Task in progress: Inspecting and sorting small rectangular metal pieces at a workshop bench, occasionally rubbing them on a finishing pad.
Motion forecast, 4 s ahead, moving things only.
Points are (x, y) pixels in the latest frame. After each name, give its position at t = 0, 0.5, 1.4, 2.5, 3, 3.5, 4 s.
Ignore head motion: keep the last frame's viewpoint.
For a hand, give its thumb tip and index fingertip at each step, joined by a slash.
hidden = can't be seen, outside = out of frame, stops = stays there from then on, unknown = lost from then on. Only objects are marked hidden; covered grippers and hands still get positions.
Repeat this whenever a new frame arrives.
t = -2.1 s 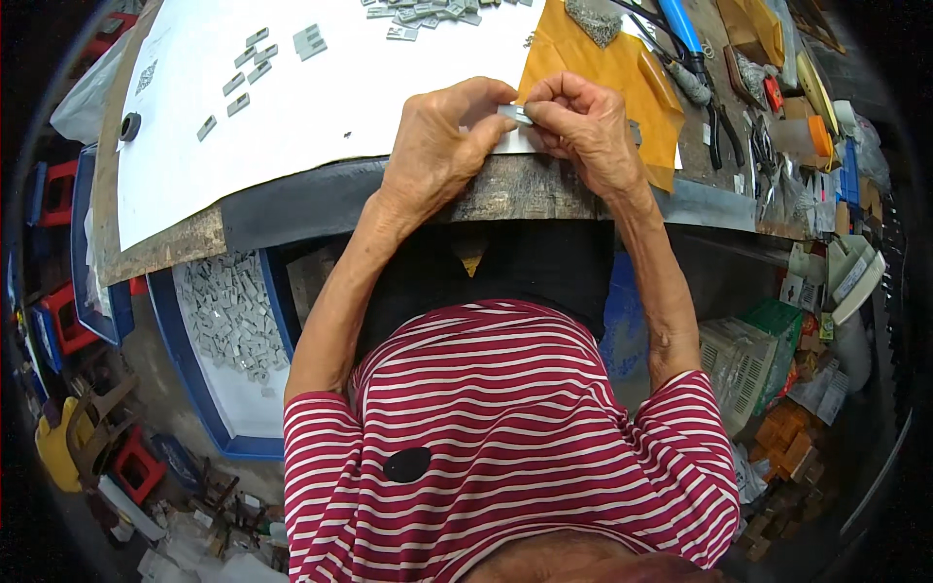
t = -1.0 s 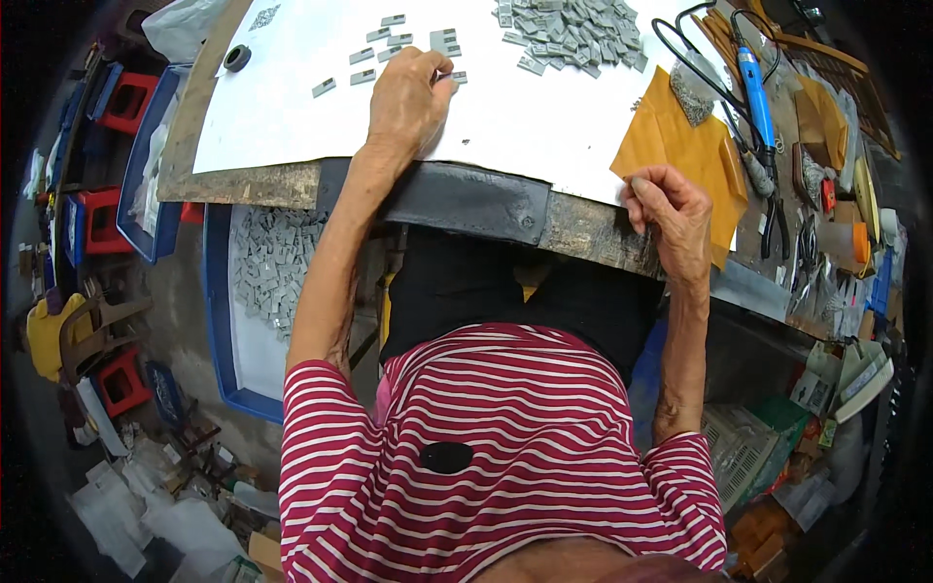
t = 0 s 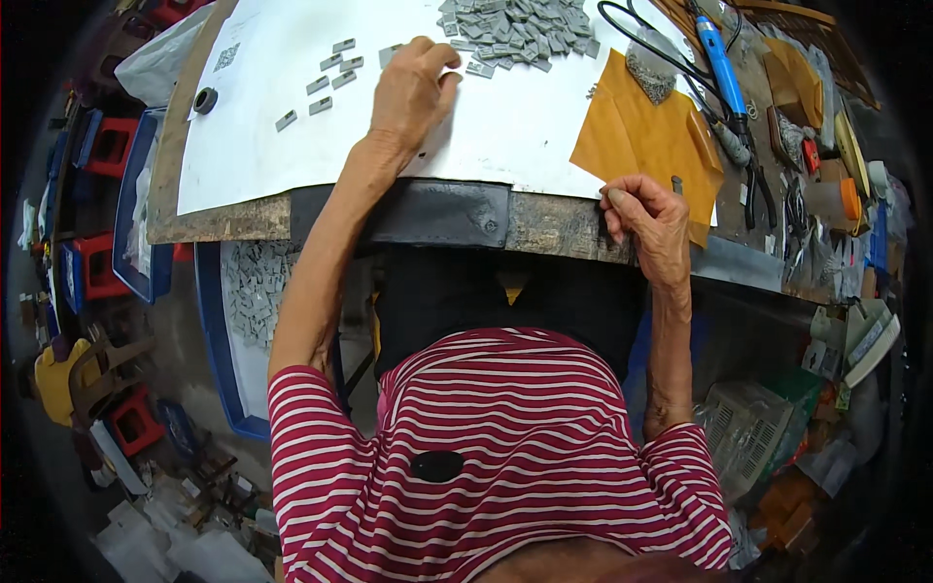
small gray rectangular metal piece: (480, 69) (487, 80) (500, 100) (552, 126) (548, 126) (552, 135) (550, 134)
tiny metal pin: hidden hidden hidden (673, 165) (597, 144) (561, 141) hidden
left hand: (451, 75)/(450, 65) (466, 86)/(474, 75) (485, 100)/(489, 95) (549, 131)/(547, 120) (541, 123)/(541, 111) (543, 128)/(539, 123) (544, 131)/(540, 124)
right hand: (616, 192)/(607, 194) (638, 218)/(629, 216) (681, 182)/(682, 174) (683, 159)/(672, 166) (600, 148)/(595, 142) (568, 141)/(567, 136) (563, 140)/(561, 136)

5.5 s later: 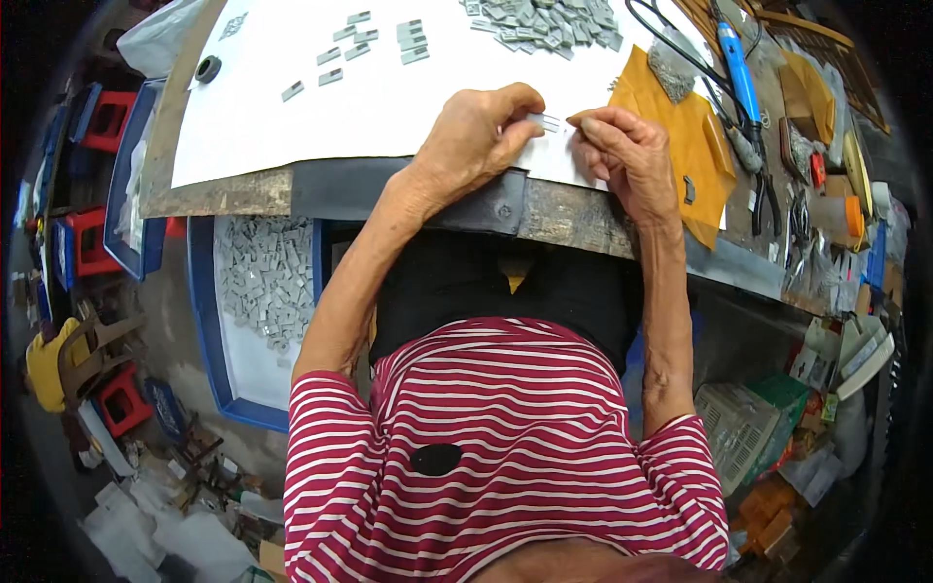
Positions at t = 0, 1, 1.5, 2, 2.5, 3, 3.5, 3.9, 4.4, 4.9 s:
small gray rectangular metal piece: (542, 122) (415, 83) (420, 60) hidden hidden hidden hidden hidden hidden hidden
small gray rectangular metal piece: hidden hidden hidden (479, 25) (472, 38) (485, 69) stops
left hand: (535, 127)/(537, 108) (409, 88)/(403, 77) (413, 68)/(408, 64) (462, 27)/(465, 16) (467, 37)/(460, 28) (479, 74)/(477, 64) stops
right hand: (590, 125)/(576, 124) (611, 144)/(596, 139) (626, 175)/(615, 169) (630, 192)/(619, 185) (665, 220)/(656, 211) (697, 180)/(700, 173) (683, 174)/(693, 173) (688, 177)/(695, 173) (704, 182)/(703, 177) (694, 182)/(700, 180)

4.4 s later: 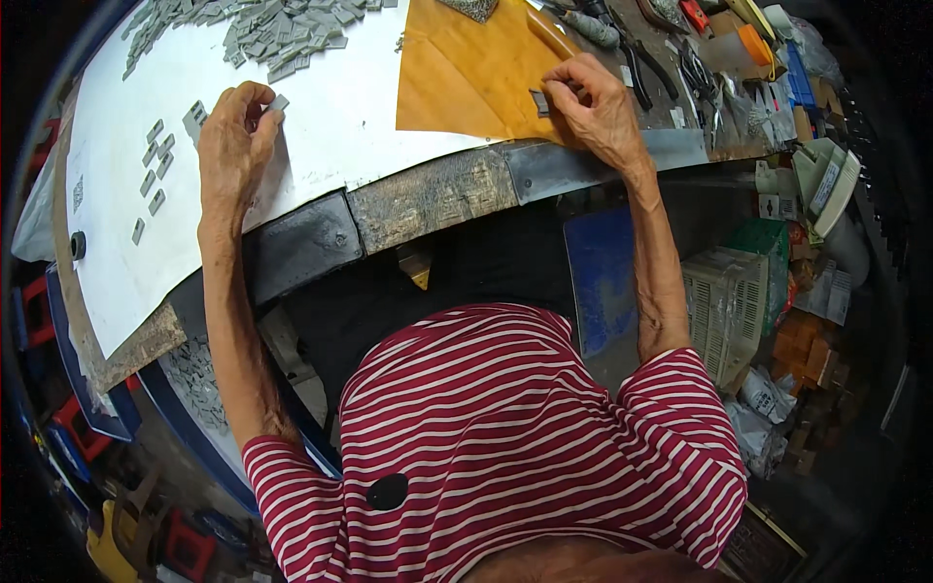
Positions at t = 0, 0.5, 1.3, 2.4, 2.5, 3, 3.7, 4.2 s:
small gray rectangular metal piece: (277, 105) (277, 104) (278, 104) (341, 99) (351, 105) (357, 104) (370, 106) (367, 108)
tiny metal pin: hidden hidden hidden (454, 80) (437, 85) (385, 96) (380, 105) hidden
left hand: (273, 113)/(269, 103) (274, 114)/(269, 104) (272, 113)/(271, 103) (338, 102)/(341, 87) (343, 103)/(346, 93) (346, 100)/(346, 95) (357, 105)/(363, 93) (356, 107)/(362, 93)
right hand: (556, 85)/(555, 80) (544, 91)/(551, 86) (550, 90)/(555, 84) (470, 72)/(464, 81) (450, 76)/(444, 87) (393, 91)/(389, 93) (387, 98)/(387, 95) (380, 100)/(376, 100)

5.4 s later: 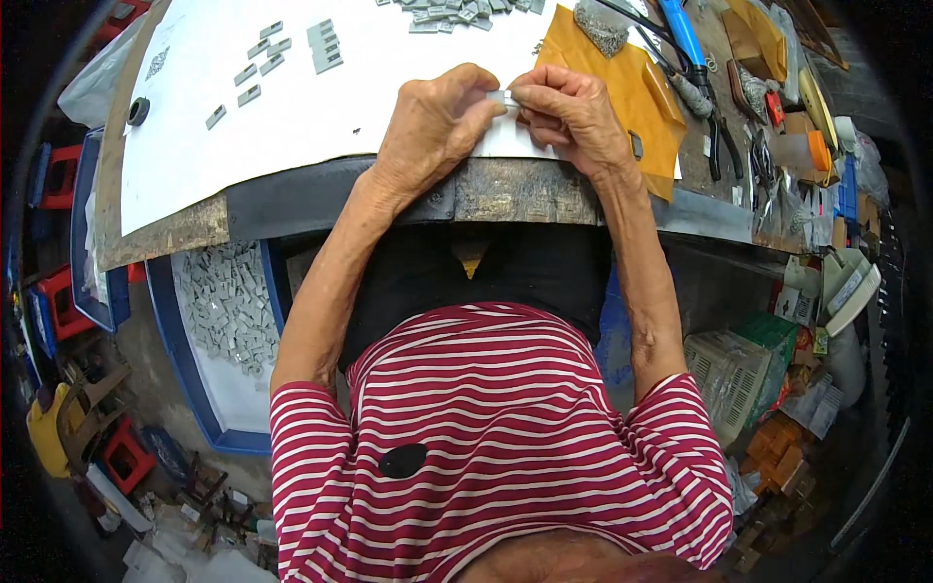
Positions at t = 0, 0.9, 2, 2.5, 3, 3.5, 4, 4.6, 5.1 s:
small gray rectangular metal piece: (501, 99) (500, 96) (334, 91) (339, 90) (339, 91) (339, 81) (340, 65) stops
left hand: (499, 111)/(494, 90) (491, 107)/(487, 87) (334, 96)/(324, 84) (333, 99)/(325, 87) (333, 100)/(324, 85) (340, 85)/(331, 80) (335, 69)/(328, 62) (395, 76)/(402, 64) (410, 81)/(417, 70)
right hand: (525, 87)/(512, 90) (522, 92)/(507, 89) (510, 99)/(502, 86) (515, 104)/(506, 89) (534, 112)/(525, 99) (540, 122)/(531, 107) (547, 133)/(537, 118) (656, 141)/(653, 134) (639, 138)/(639, 130)

